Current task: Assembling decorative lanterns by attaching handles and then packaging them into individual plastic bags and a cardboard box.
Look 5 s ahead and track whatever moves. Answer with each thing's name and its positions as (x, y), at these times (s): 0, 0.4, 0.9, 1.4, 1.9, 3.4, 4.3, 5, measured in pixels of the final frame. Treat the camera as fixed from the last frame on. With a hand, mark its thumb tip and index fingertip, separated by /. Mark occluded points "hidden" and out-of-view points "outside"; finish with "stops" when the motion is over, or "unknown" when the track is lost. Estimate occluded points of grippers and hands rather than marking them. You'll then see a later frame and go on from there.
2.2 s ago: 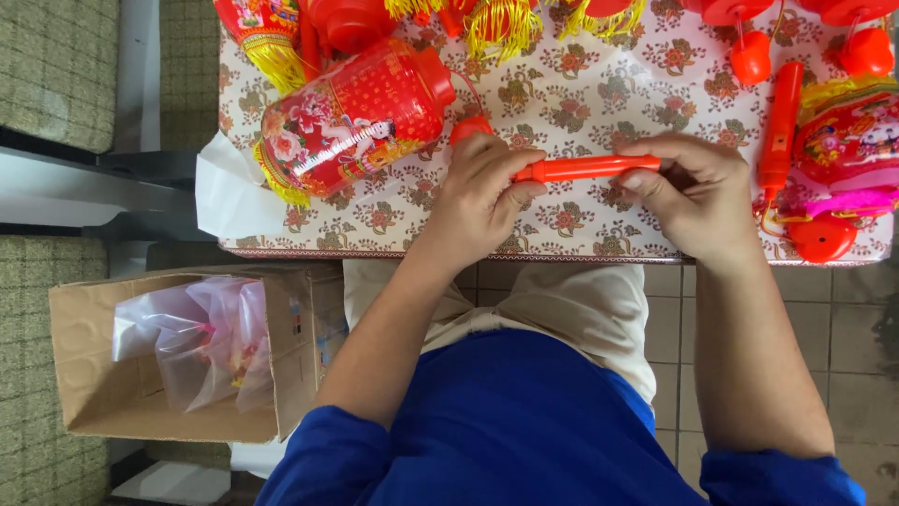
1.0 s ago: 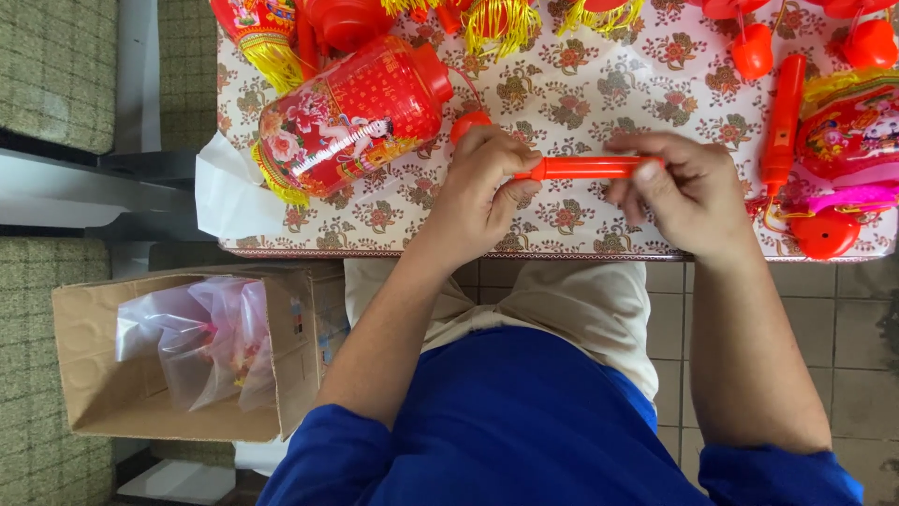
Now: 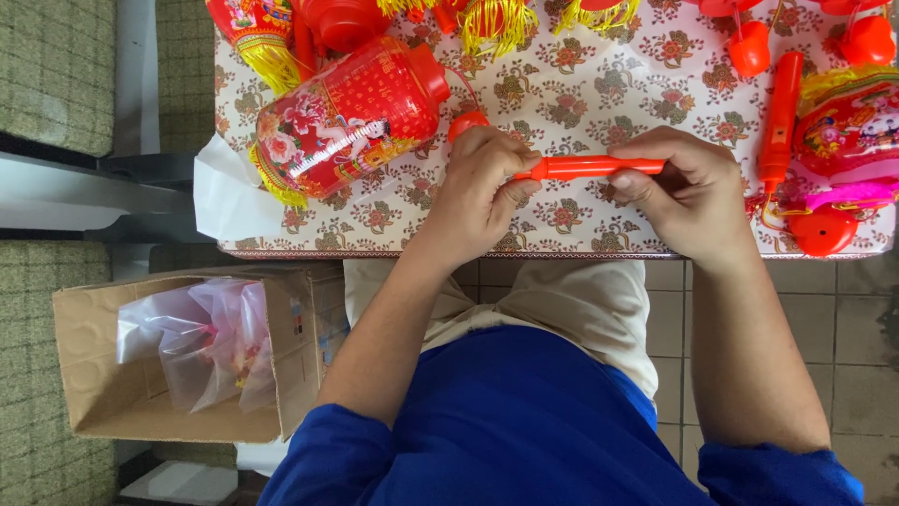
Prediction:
red plastic handle tube: (601, 167) (601, 167) (602, 169) (608, 162) (612, 153) (646, 108) (631, 156) (645, 159)
small red handle tip cap: (531, 171) (531, 171) (529, 173) (528, 168) (528, 200) stops
blue and white battery: hidden hidden hidden (544, 167) (549, 158) (548, 80) stops
left hand: (535, 179)/(526, 172) (535, 180)/(527, 172) (533, 180)/(525, 174) (533, 179)/(524, 166) (554, 185)/(545, 141) (549, 88)/(549, 76) (555, 172)/(575, 155) (564, 185)/(587, 173)
right hand: (615, 180)/(611, 153) (612, 181)/(612, 155) (616, 174)/(603, 146) (613, 173)/(619, 149) (617, 162)/(624, 139) (665, 116)/(675, 107) (655, 167)/(653, 135) (696, 160)/(660, 128)

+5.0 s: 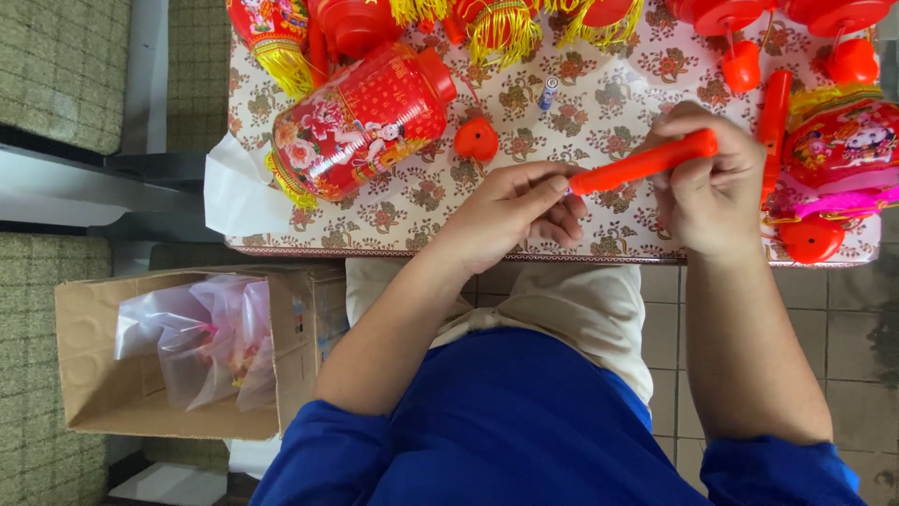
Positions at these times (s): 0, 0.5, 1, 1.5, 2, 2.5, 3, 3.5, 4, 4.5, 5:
red plastic handle tube: (643, 163) (651, 106) (641, 112) (637, 113) (638, 110) (608, 172) (593, 180) (590, 185) (586, 191) (562, 198) (562, 205)
small red handle tip cap: (532, 199) (532, 199) (532, 199) (532, 199) (532, 199) (533, 195) (529, 192) (526, 193) (523, 196) (514, 198) (513, 203)
left hand: (566, 187)/(588, 176) (523, 101)/(525, 94) (507, 108)/(529, 96) (506, 107)/(533, 65) (531, 142)/(543, 111) (544, 209)/(537, 186) (543, 208)/(537, 176) (535, 204)/(533, 177) (535, 205)/(533, 182) (529, 207)/(531, 185) (530, 210)/(535, 186)
right hand: (692, 163)/(658, 134) (678, 109)/(685, 104) (657, 119)/(668, 113) (652, 122)/(664, 114) (656, 121)/(667, 109) (626, 167)/(624, 159) (606, 185)/(606, 169) (616, 187)/(622, 182) (604, 202)/(612, 170) (591, 200)/(590, 174) (575, 209)/(571, 187)

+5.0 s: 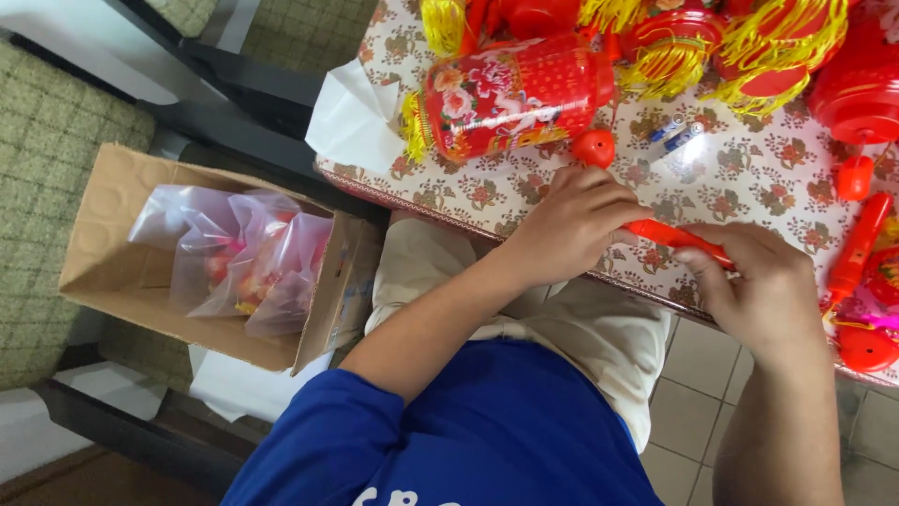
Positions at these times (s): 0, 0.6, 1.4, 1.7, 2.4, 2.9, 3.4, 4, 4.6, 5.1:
red plastic handle tube: (684, 242) (672, 243) (691, 232) (694, 225) (696, 223) (752, 230) (752, 230) (715, 223) (712, 232) (702, 228)
small red handle tip cap: (631, 225) (631, 221) (632, 216) (631, 213) (632, 214) hidden hidden (645, 216) (651, 225) (648, 218)
white tissue: (354, 121) (354, 121) (354, 121) (354, 121) (430, 152) (636, 220) (648, 260) (815, 201) (669, 222) (690, 215)
left hand: (633, 238)/(650, 217) (634, 239)/(650, 217) (524, 225)/(538, 211) (322, 124)/(299, 116) (386, 132)/(381, 131) (580, 170)/(583, 176) (634, 251)/(638, 216) (650, 238)/(662, 199) (667, 231)/(674, 218) (660, 228)/(672, 205)
right hand: (685, 251)/(686, 229) (679, 238)/(670, 231) (684, 234)/(675, 223) (683, 231)/(684, 207) (693, 219)/(698, 196) (717, 256)/(675, 237) (693, 260)/(746, 205) (824, 234)/(821, 204) (666, 233)/(678, 211) (690, 235)/(703, 209)

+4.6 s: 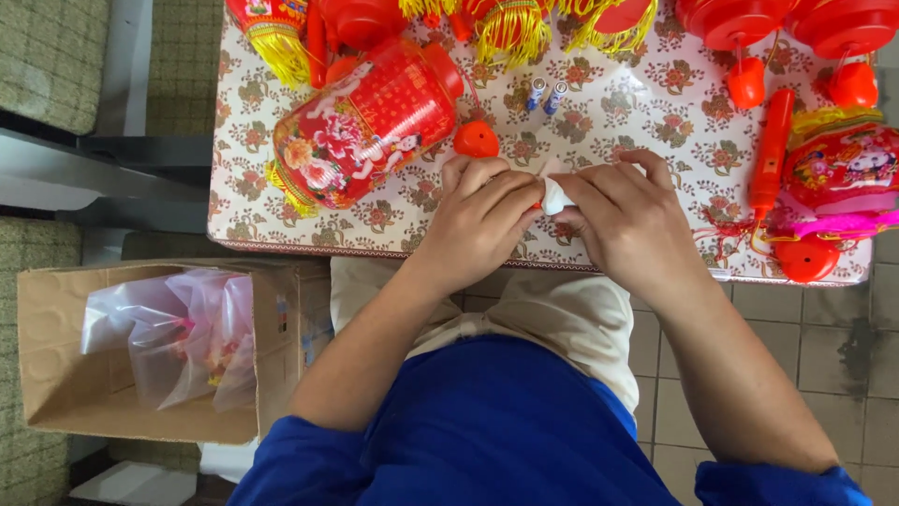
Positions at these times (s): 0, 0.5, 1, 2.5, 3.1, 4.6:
red cylindrical lantern with yellow tassel: (365, 125) (365, 125) (365, 125) (365, 125) (365, 125) (383, 144)
red plastic handle tube: (590, 197) (579, 195) (581, 217) (593, 158) (584, 190) (617, 169)
small red handle tip cap: (537, 204) (527, 198) (527, 216) (529, 192) (525, 201) (568, 219)
white tissue: (556, 194) (572, 181) (555, 206) (645, 129) (651, 132) (599, 138)
left hand: (545, 209)/(549, 193) (539, 208)/(543, 180) (540, 221)/(545, 199) (535, 205)/(529, 198) (539, 206)/(536, 211) (385, 224)/(318, 131)
right hand: (550, 209)/(558, 181) (573, 205)/(578, 174) (553, 216)/(552, 197) (668, 147)/(643, 160) (635, 164)/(632, 155) (610, 172)/(607, 154)

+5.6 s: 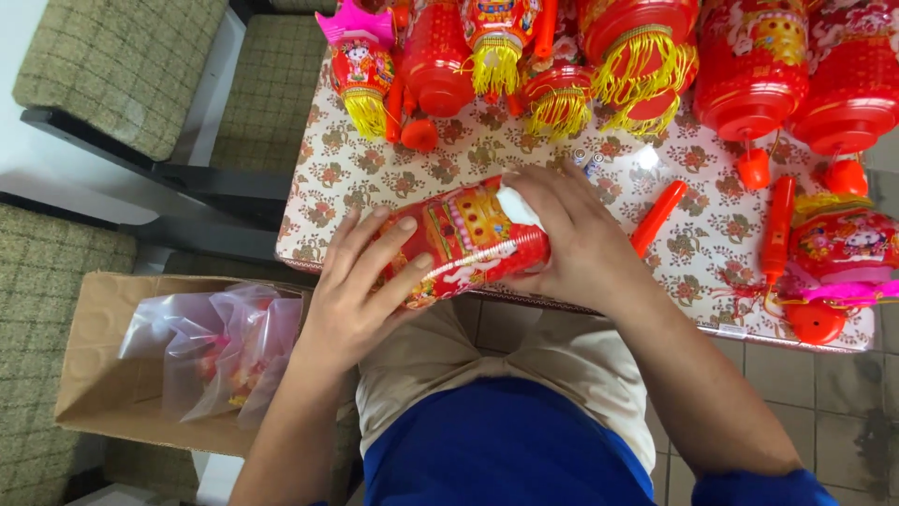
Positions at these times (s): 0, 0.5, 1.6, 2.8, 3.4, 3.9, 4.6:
red cylindrical lantern with yellow tassel: (461, 242) (453, 221) (454, 211) (589, 184) (590, 213) (607, 213) (592, 223)
white tissue: (518, 208) (529, 206) (499, 194) (727, 154) hidden hidden (658, 198)
left hand: (438, 293)/(436, 256) (469, 291)/(429, 225) (461, 283)/(447, 223) (542, 255)/(553, 191) (535, 269)/(528, 215) (543, 286)/(521, 194) (543, 292)/(530, 209)
right hand: (492, 277)/(501, 176) (481, 258)/(526, 174) (459, 285)/(485, 169) (631, 218)/(663, 153) (690, 237)/(660, 179) (743, 233)/(688, 162) (611, 254)/(635, 197)

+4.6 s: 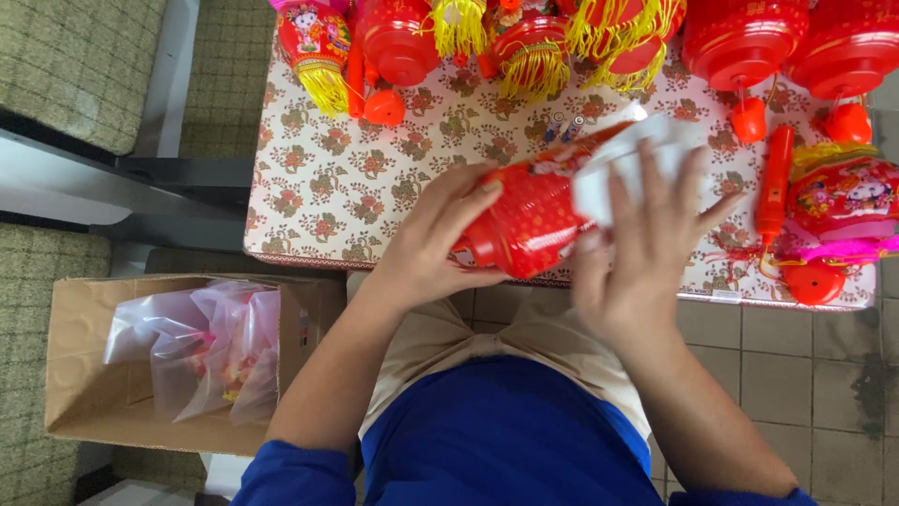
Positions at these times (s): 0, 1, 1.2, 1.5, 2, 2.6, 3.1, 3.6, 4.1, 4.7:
red cylindrical lantern with yellow tassel: (569, 197) (569, 188) (573, 179) (626, 191) (571, 146) (381, 197) (335, 173) (361, 198) (390, 219) (383, 218)
white tissue: (635, 166) (615, 220) (666, 200) (627, 190) (548, 169) (415, 134) (416, 166) (389, 178) (334, 216) (376, 188)
left hand: (520, 273)/(497, 187) (514, 283)/(463, 162) (520, 283)/(455, 165) (552, 299)/(492, 179) (507, 290)/(430, 139) (407, 275)/(385, 198) (325, 232)/(330, 172) (341, 240)/(314, 208) (386, 282)/(348, 208) (370, 286)/(310, 184)
right hand: (587, 231)/(610, 166) (549, 261)/(583, 224) (590, 238)/(680, 181) (614, 262)/(612, 205) (489, 252)/(531, 184) (429, 232)/(391, 140) (383, 256)/(416, 156) (388, 271)/(384, 167) (376, 284)/(314, 207) (401, 268)/(363, 173)

